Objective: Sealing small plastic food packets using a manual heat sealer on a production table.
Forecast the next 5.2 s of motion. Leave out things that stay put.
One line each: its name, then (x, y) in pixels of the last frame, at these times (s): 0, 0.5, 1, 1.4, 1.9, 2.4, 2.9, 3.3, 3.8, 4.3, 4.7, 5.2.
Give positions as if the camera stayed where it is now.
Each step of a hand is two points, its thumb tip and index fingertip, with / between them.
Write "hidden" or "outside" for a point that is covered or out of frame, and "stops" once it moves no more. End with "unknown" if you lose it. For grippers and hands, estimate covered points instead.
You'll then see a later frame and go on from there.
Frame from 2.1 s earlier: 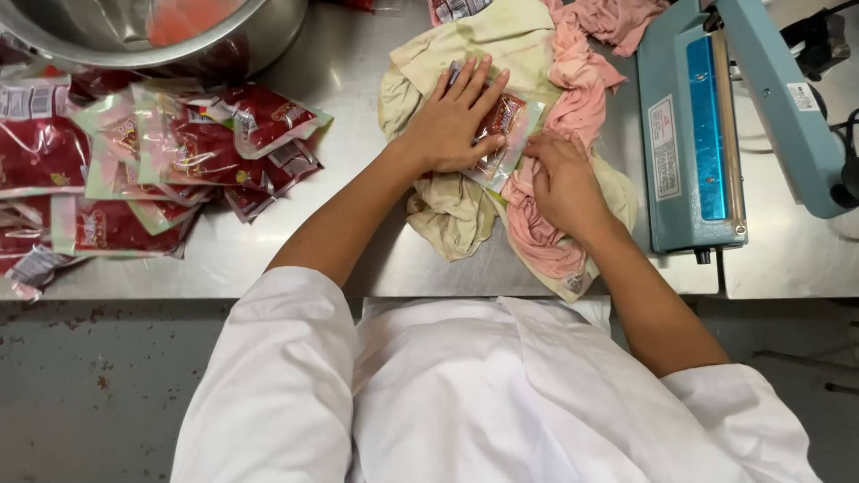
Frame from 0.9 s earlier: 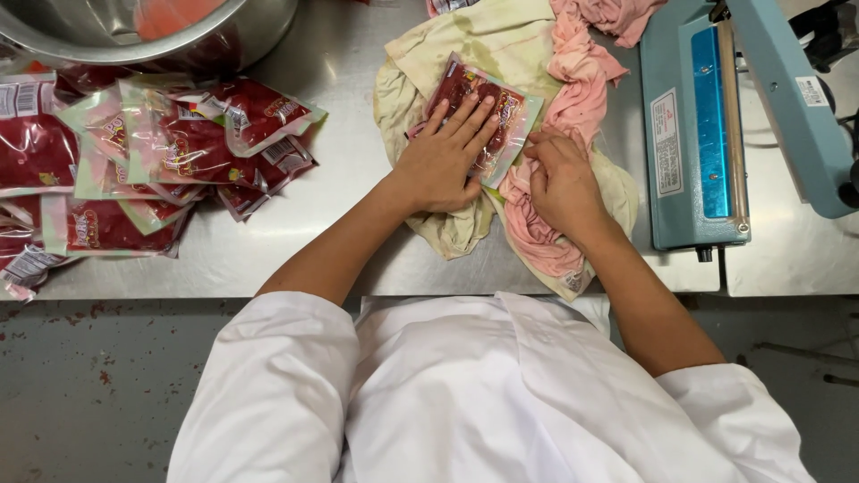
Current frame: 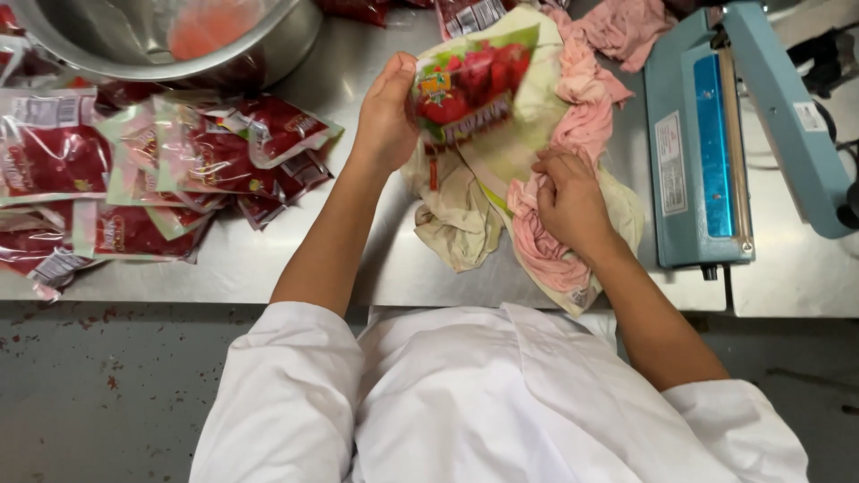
red pork tocino packet: (475, 83) (509, 141) (516, 154) (521, 160) (548, 129) (495, 158) (489, 133) outside outside stops
left hand: (411, 63)/(412, 81) (468, 159)/(444, 118) (496, 178)/(489, 157) (498, 171)/(494, 169) (497, 174)/(447, 120) (487, 171)/(496, 148) (475, 124)/(470, 133) outside outside outside outside outside
right hand: (551, 182)/(535, 170) (516, 150)/(520, 149) (513, 184)/(515, 163) (516, 174)/(516, 159) (545, 168)/(555, 153) (515, 166)/(520, 154) (566, 169)/(568, 143) (560, 178)/(556, 167) (560, 179)/(555, 170) (572, 217)/(556, 196) (571, 208)/(563, 201) (574, 203)/(565, 203)

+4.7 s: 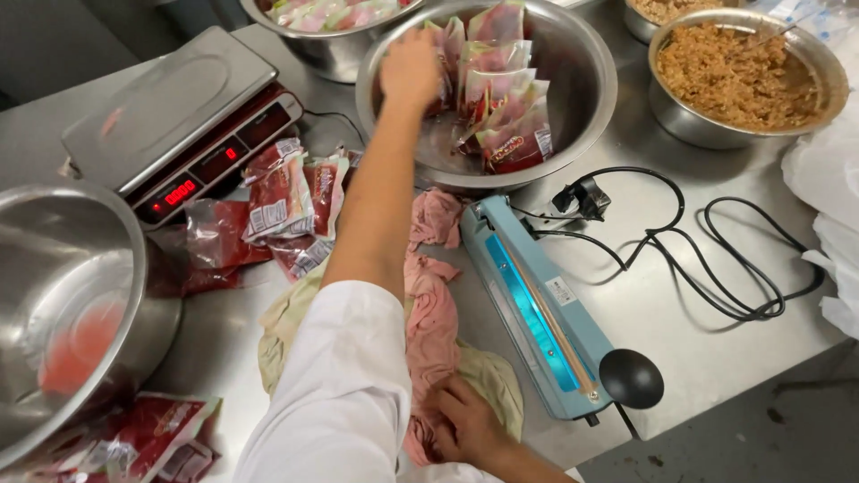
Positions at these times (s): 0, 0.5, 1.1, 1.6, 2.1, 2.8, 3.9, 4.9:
red pork tocino packet: hidden (436, 73) (445, 67) (365, 186) (343, 345) (354, 346) (353, 350) (348, 370)
left hand: (422, 58)/(430, 40) (413, 60)/(420, 49) (397, 61)/(430, 8) (315, 170)/(322, 173) (305, 368)/(301, 368) (311, 357)/(317, 357) (368, 387)/(345, 348) (370, 415)/(348, 360)
right hand: (437, 412)/(427, 409) (435, 410)/(428, 413) (443, 417)/(429, 413) (453, 326)/(454, 312) (388, 313)/(390, 319) (384, 335)/(388, 332) (366, 390)/(360, 349) (351, 428)/(341, 375)

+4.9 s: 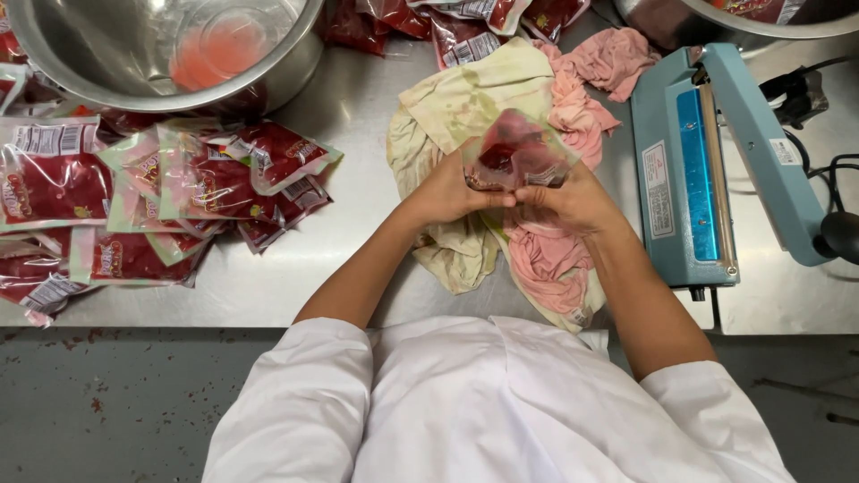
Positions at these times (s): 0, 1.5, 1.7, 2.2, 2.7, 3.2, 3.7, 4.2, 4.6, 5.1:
red pork tocino packet: (517, 156) (522, 155) (520, 156) (513, 147) (516, 142) (512, 142) (514, 130) (517, 130) (520, 125) (525, 130)
left hand: (524, 203)/(515, 149) (521, 193)/(508, 158) (524, 197)/(513, 154) (520, 178)/(505, 154) (525, 179)/(510, 151) (526, 180)/(511, 160) (528, 163)/(512, 147) (531, 166)/(514, 150) (534, 155)/(513, 140) (516, 183)/(495, 151)
right hand: (497, 210)/(503, 160) (506, 190)/(512, 168) (503, 190)/(508, 171) (506, 181)/(506, 160) (512, 181)/(519, 160) (507, 178)/(514, 159) (525, 151)/(526, 136) (535, 151)/(530, 135) (515, 172)/(522, 147) (524, 181)/(536, 141)

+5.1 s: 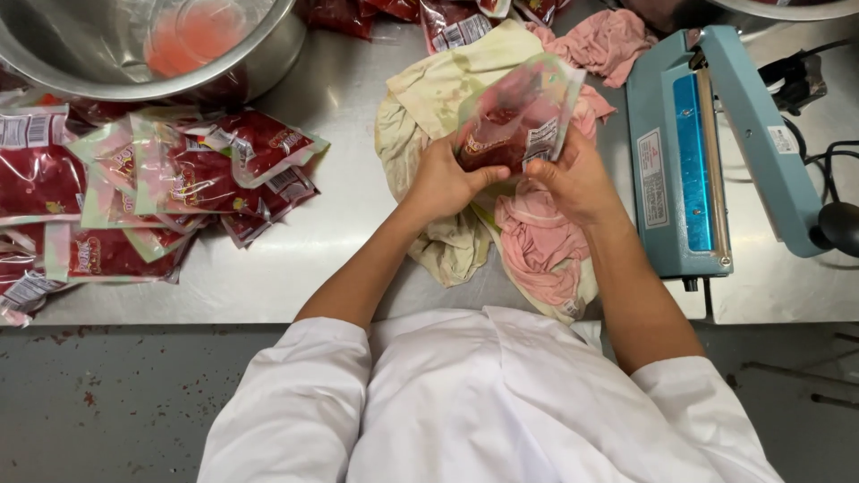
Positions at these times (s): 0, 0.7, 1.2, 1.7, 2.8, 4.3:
red pork tocino packet: (518, 118) (508, 129) (507, 137) (501, 149) (497, 147) (501, 137)
left hand: (509, 174)/(488, 140) (499, 170)/(488, 146) (482, 172)/(481, 153) (494, 189)/(486, 130) (504, 161)/(496, 130) (503, 157)/(485, 134)
right hand: (517, 172)/(529, 130) (500, 158)/(511, 132) (487, 162)/(501, 128) (491, 171)/(501, 144) (491, 162)/(497, 136) (503, 156)/(506, 139)

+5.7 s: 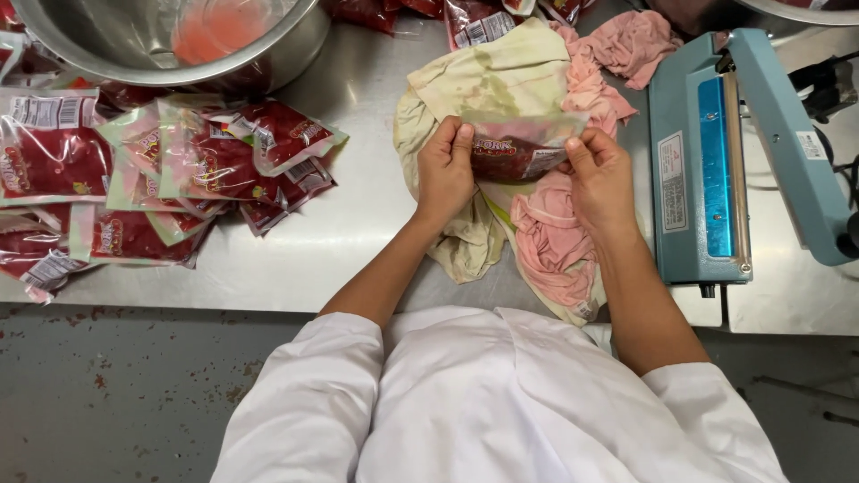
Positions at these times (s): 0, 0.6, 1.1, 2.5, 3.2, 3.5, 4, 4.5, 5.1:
red pork tocino packet: (517, 148) (518, 150) (519, 158) (506, 134) (509, 135) (506, 139) (499, 145) (492, 151) (506, 143)
long pink cloth: (560, 195) (560, 195) (560, 195) (565, 192) (565, 201) (478, 206) (515, 216) (545, 204) (572, 212)
left hand: (463, 128)/(478, 139) (460, 137)/(474, 149) (490, 142)/(491, 146) (458, 113)/(459, 131) (460, 112)/(462, 113) (449, 134)/(451, 136) (463, 135)/(466, 143) (466, 134)/(464, 138) (452, 121)/(460, 132)
right hand: (568, 137)/(566, 144) (570, 144)/(565, 156) (572, 139)/(566, 144) (580, 134)/(584, 91) (636, 97)/(674, 124) (424, 149)/(429, 28) (501, 151)/(489, 140) (604, 128)/(589, 103) (553, 120)/(550, 126)

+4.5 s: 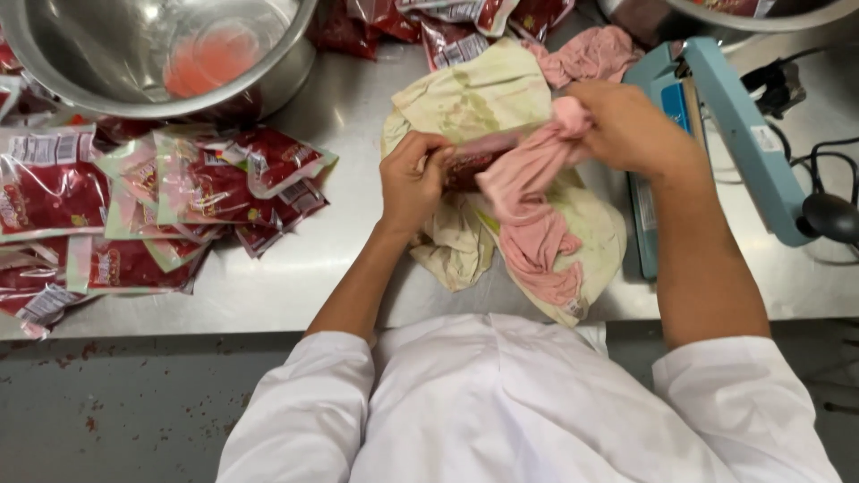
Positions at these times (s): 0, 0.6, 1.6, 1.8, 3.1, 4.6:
red pork tocino packet: (478, 160) (490, 153) (483, 165) (511, 148) (666, 154) (668, 152)
long pink cloth: (529, 201) (554, 206) stops
blue manual heat sealer: (679, 164) (679, 164) (679, 164) (679, 164) (679, 164) (701, 158)
left hand: (452, 145)/(451, 150) (438, 136)/(447, 145) (445, 151)/(438, 157) (445, 145)/(429, 111) (682, 138)/(622, 135) (680, 138)/(615, 137)
right hand: (580, 134)/(565, 111) (533, 130)/(531, 134) (491, 142)/(503, 160) (528, 123)/(535, 147) (719, 132)/(731, 141) (785, 192)/(800, 178)

